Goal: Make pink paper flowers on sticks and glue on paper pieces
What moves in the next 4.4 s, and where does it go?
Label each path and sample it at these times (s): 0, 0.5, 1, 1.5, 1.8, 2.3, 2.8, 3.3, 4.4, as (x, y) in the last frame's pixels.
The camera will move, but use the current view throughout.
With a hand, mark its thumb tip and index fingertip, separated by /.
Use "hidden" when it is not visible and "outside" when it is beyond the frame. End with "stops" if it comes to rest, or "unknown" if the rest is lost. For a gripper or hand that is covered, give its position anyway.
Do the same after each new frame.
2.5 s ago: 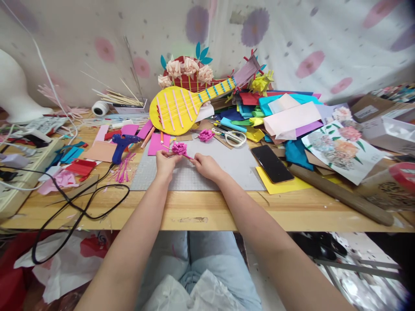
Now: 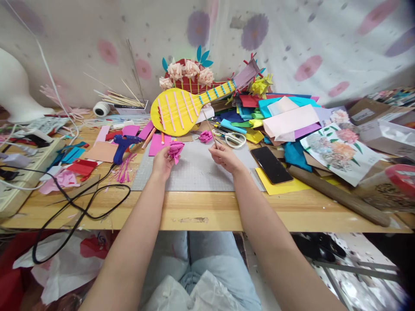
pink paper flower: (176, 152) (192, 158) (199, 152) (200, 151) (199, 150) (199, 150) (196, 150) (194, 146) (197, 145)
thin wooden skewer: (210, 130) (201, 139) (212, 136) (215, 134) (214, 134) (216, 134) (213, 134) (204, 131) (203, 138)
left hand: (170, 147)/(172, 145) (193, 154)/(188, 151) (192, 152)/(194, 155) (192, 155)/(192, 153) (194, 158)/(193, 155) (191, 157)/(192, 154) (194, 160)/(191, 153) (187, 155)/(184, 148) (188, 152)/(190, 151)
right hand: (210, 150)/(216, 153) (194, 154)/(196, 151) (204, 145)/(206, 146) (204, 146)/(207, 145) (203, 146)/(206, 144) (204, 145)/(208, 144) (201, 147)/(205, 144) (206, 143)/(202, 150) (202, 146)/(200, 152)

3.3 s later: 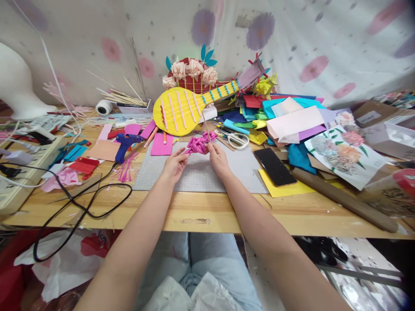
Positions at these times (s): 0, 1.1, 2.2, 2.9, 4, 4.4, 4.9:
pink paper flower: (197, 146) (199, 145) (193, 145) (183, 143) (182, 141) (178, 142) (178, 144)
thin wooden skewer: (207, 131) (206, 138) (212, 133) (190, 155) (184, 155) stops
left hand: (189, 155)/(186, 148) (190, 152)/(192, 150) (188, 152)/(182, 151) (182, 152)/(175, 147) (176, 148)/(164, 150) stops
right hand: (209, 143)/(205, 150) (205, 146)/(203, 152) (212, 141)/(211, 146) (200, 159)/(197, 163) (194, 161)/(196, 165) stops

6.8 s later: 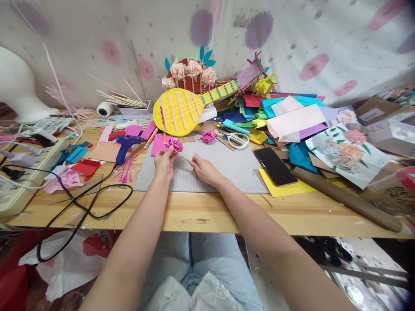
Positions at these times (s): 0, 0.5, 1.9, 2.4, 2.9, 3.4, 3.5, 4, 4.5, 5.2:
pink paper flower: (175, 145) (176, 144) (175, 144) (175, 146) (175, 145) (175, 145) (175, 145) (162, 141) (192, 149) (198, 154)
thin wooden skewer: (182, 156) (183, 157) (183, 156) (184, 156) (184, 156) (184, 156) (184, 156) (189, 161) (208, 137) (209, 136)
left hand: (173, 147)/(167, 150) (173, 149)/(166, 148) (173, 149)/(162, 152) (176, 151)/(161, 153) (176, 150)/(162, 152) (175, 149)/(162, 151) (175, 149)/(162, 151) (162, 148)/(152, 151) (190, 155)/(177, 149) (190, 153)/(184, 153)
right hand: (190, 163)/(190, 166) (190, 164)/(190, 164) (191, 161)/(192, 165) (191, 162)/(191, 169) (191, 162)/(192, 170) (191, 163)/(192, 170) (191, 164)/(193, 170) (196, 168)/(201, 171) (209, 147)/(211, 153) (205, 145)/(211, 151)

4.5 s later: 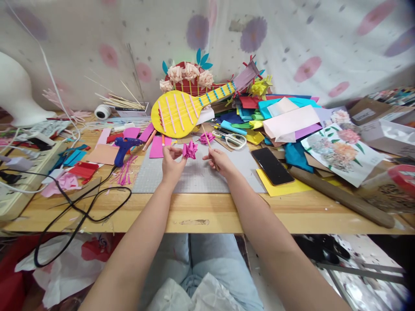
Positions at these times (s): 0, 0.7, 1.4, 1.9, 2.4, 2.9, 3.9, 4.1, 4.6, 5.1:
pink paper flower: (190, 150) (196, 155) (199, 157) (197, 154) (183, 149) (197, 152) (196, 146) (192, 151) (186, 151) (185, 145)
thin wooden skewer: (206, 138) (207, 138) (208, 137) (212, 135) (191, 156) (199, 147) (208, 127) (197, 140) (181, 148) (185, 152)
left hand: (188, 156)/(175, 151) (189, 155)/(182, 154) (194, 164)/(185, 157) (193, 159)/(184, 155) (184, 157)/(176, 150) (181, 154)/(175, 150) (191, 168)/(191, 149) (186, 160)/(180, 149) (184, 154)/(184, 151) (183, 158)/(175, 150)
right hand: (207, 148)/(209, 154) (203, 147)/(209, 153) (204, 146)/(210, 152) (210, 142)/(212, 151) (201, 161)/(201, 167) (204, 151)/(203, 157) (200, 143)/(204, 138) (192, 147)/(190, 140) (185, 159)/(182, 150) (192, 158)/(191, 161)

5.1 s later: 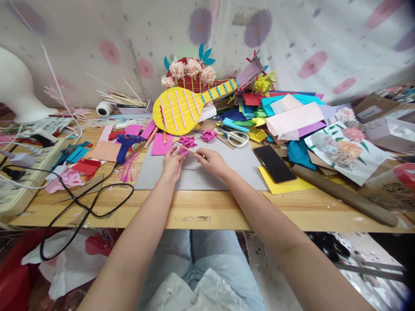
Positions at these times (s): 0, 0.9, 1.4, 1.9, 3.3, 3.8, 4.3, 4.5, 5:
pink paper flower: (187, 143) (187, 142) (184, 141) (179, 141) (181, 144) stops
left hand: (185, 155)/(177, 147) (185, 153)/(177, 145) (181, 152)/(171, 148) (178, 149)/(168, 149) (179, 151)/(173, 151) (177, 150)/(166, 151) (177, 150)/(164, 152) (177, 150)/(167, 151) (181, 152)/(167, 150)
right hand: (194, 155)/(193, 158) (199, 161)/(196, 167) (200, 161)/(197, 165) (199, 161)/(200, 162) stops

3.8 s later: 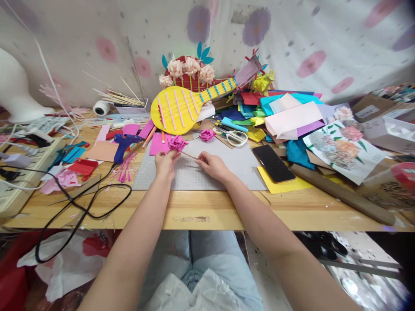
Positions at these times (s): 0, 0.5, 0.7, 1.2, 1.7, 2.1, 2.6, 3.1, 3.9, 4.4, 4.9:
pink paper flower: (177, 143) (177, 145) (178, 145) (178, 146) (179, 147) (178, 148) (177, 146) (177, 146) (173, 155) (173, 152) (160, 149)
left hand: (176, 150)/(164, 151) (175, 150)/(162, 152) (176, 149)/(165, 151) (180, 152)/(165, 150) (181, 152)/(166, 150) (181, 153)/(165, 151) (180, 150)/(166, 150) (175, 148)/(167, 147) (173, 145)/(161, 146) (178, 148)/(167, 147) (162, 143)/(156, 145)

